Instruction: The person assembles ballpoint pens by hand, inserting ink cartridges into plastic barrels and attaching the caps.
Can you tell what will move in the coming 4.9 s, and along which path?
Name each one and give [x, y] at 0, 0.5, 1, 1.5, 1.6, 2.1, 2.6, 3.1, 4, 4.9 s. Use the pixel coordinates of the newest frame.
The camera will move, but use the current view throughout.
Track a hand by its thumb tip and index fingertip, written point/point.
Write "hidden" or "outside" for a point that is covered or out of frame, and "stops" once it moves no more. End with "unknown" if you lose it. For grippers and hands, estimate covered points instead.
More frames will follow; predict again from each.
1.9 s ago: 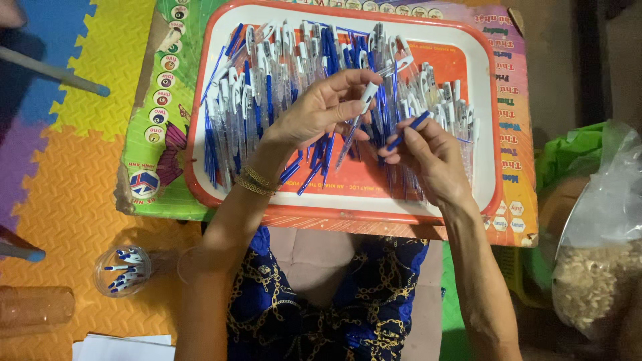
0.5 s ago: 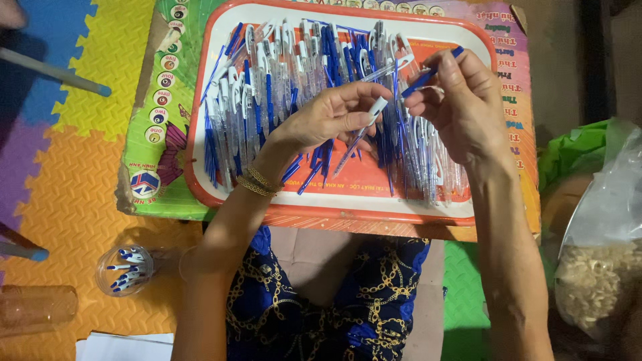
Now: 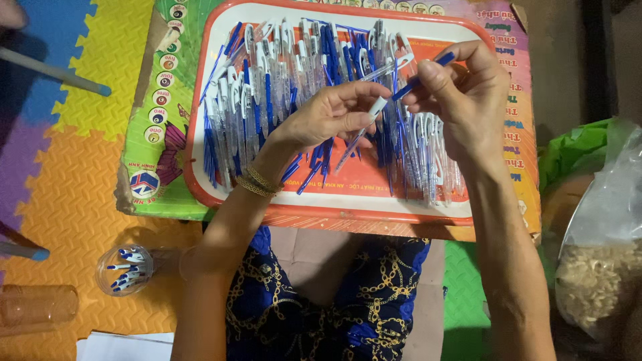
clear pen barrel with white clip: [361, 134] [361, 136] [363, 136] [358, 135] [359, 134] [365, 132] [364, 132] [371, 129] [362, 127] [374, 143]
blue pen cartridge insert: [422, 77] [414, 79] [407, 80] [406, 82] [407, 81] [410, 82] [414, 83] [410, 86] [379, 100] [384, 113]
left hand: [371, 122]/[389, 96] [372, 125]/[390, 95] [374, 122]/[391, 100] [372, 114]/[390, 98] [371, 114]/[392, 105] [376, 128]/[390, 98] [375, 125]/[391, 101] [375, 129]/[392, 103] [370, 115]/[386, 93] [378, 135]/[390, 105]
right hand: [423, 63]/[438, 66] [412, 69]/[432, 67] [393, 74]/[415, 58] [398, 69]/[414, 61] [401, 68]/[415, 60] [405, 70]/[421, 67] [423, 63]/[427, 64] [415, 66]/[430, 59] [392, 85]/[392, 83] [397, 88]/[395, 82]

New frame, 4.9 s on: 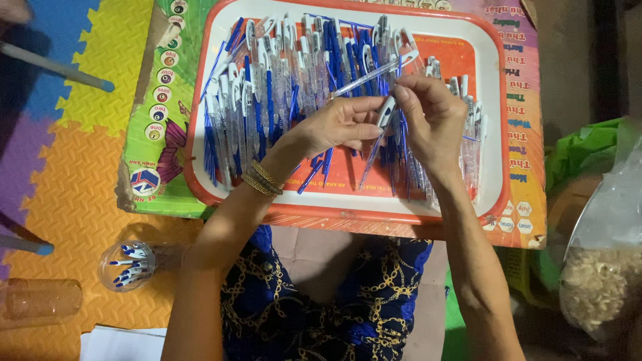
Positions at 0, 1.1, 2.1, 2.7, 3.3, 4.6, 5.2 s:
clear pen barrel with white clip: [377, 141] [376, 149] [367, 126] [364, 140] [364, 136] [362, 126] [363, 126]
blue pen cartridge insert: [388, 111] [391, 119] [389, 95] [385, 110] [384, 107] [379, 92] [378, 92]
left hand: [381, 134]/[394, 103] [387, 138]/[396, 127] [377, 118]/[390, 107] [381, 122]/[389, 108] [377, 114]/[392, 110] [373, 101]/[388, 99] [373, 102]/[384, 99]
right hand: [401, 85]/[400, 79] [402, 92]/[390, 94] [412, 86]/[404, 65] [413, 88]/[400, 93] [402, 78]/[399, 87] [392, 71]/[386, 60] [394, 69]/[388, 63]

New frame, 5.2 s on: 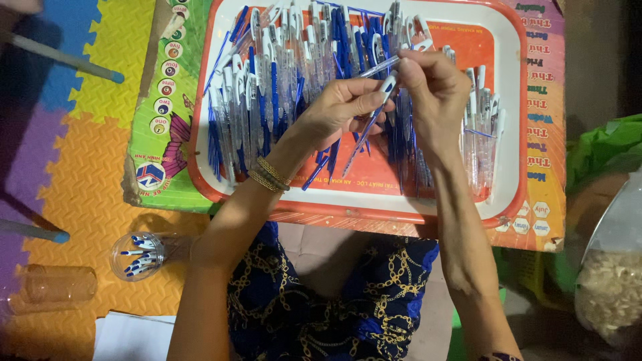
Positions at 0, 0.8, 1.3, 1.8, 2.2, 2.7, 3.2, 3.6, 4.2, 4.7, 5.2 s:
blue pen cartridge insert: [388, 87] [390, 99] [384, 96] [388, 95] [381, 97] [392, 100] [392, 98] [385, 96] [392, 99] stops
left hand: [382, 97]/[395, 94] [384, 110]/[397, 104] [381, 101]/[393, 97] [384, 105]/[395, 99] [379, 102]/[391, 100] [384, 119]/[398, 111] [379, 116]/[395, 112] [376, 111]/[388, 109] [381, 116]/[397, 110] stops
right hand: [405, 62]/[399, 56] [401, 72]/[403, 83] [396, 77]/[392, 79] [405, 68]/[400, 71] [392, 78]/[388, 75] [399, 72]/[405, 67] [405, 73]/[402, 65] [401, 78]/[390, 77] [405, 77]/[399, 78] [415, 71]/[406, 84] [413, 74]/[399, 79]

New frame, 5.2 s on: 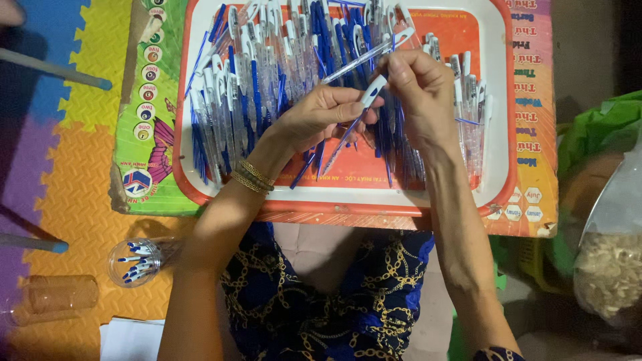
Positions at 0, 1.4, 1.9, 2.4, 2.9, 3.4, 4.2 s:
right hand: [393, 62]/[381, 68] [393, 58]/[380, 63] [385, 66]/[389, 77] [386, 64]/[385, 70] [388, 64]/[380, 67] [382, 67]/[376, 77] [382, 62]/[383, 52]

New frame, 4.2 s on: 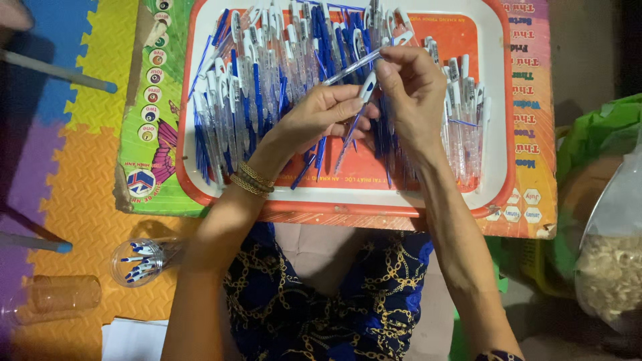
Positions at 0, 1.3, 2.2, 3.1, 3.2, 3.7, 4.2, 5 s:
left hand: [364, 105]/[378, 106] [368, 127]/[377, 121] [364, 108]/[374, 116] [362, 108]/[377, 105] [362, 108]/[378, 104] [362, 112]/[378, 112] stops
right hand: [381, 64]/[382, 54] [378, 73]/[379, 69] [367, 78]/[378, 77] [391, 65]/[389, 45] [391, 62]/[386, 54] [384, 72]/[378, 62] [384, 67]/[381, 76] [386, 72]/[372, 68]

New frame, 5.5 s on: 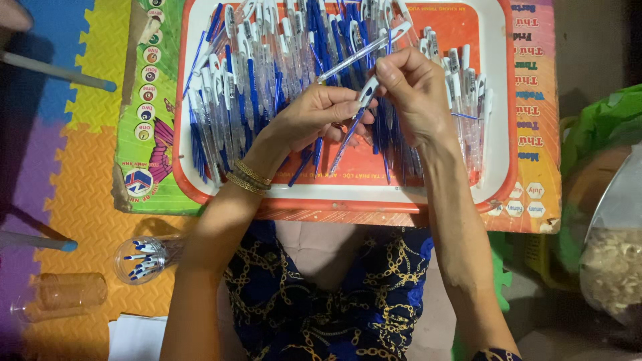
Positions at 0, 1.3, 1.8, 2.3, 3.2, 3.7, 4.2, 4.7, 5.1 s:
right hand: [377, 64]/[379, 72] [378, 64]/[368, 63] [378, 67]/[368, 64] [379, 68]/[387, 78] [386, 50]/[372, 47] [383, 58]/[380, 60] [378, 57]/[386, 63] [372, 65]/[370, 65] [377, 61]/[373, 61]

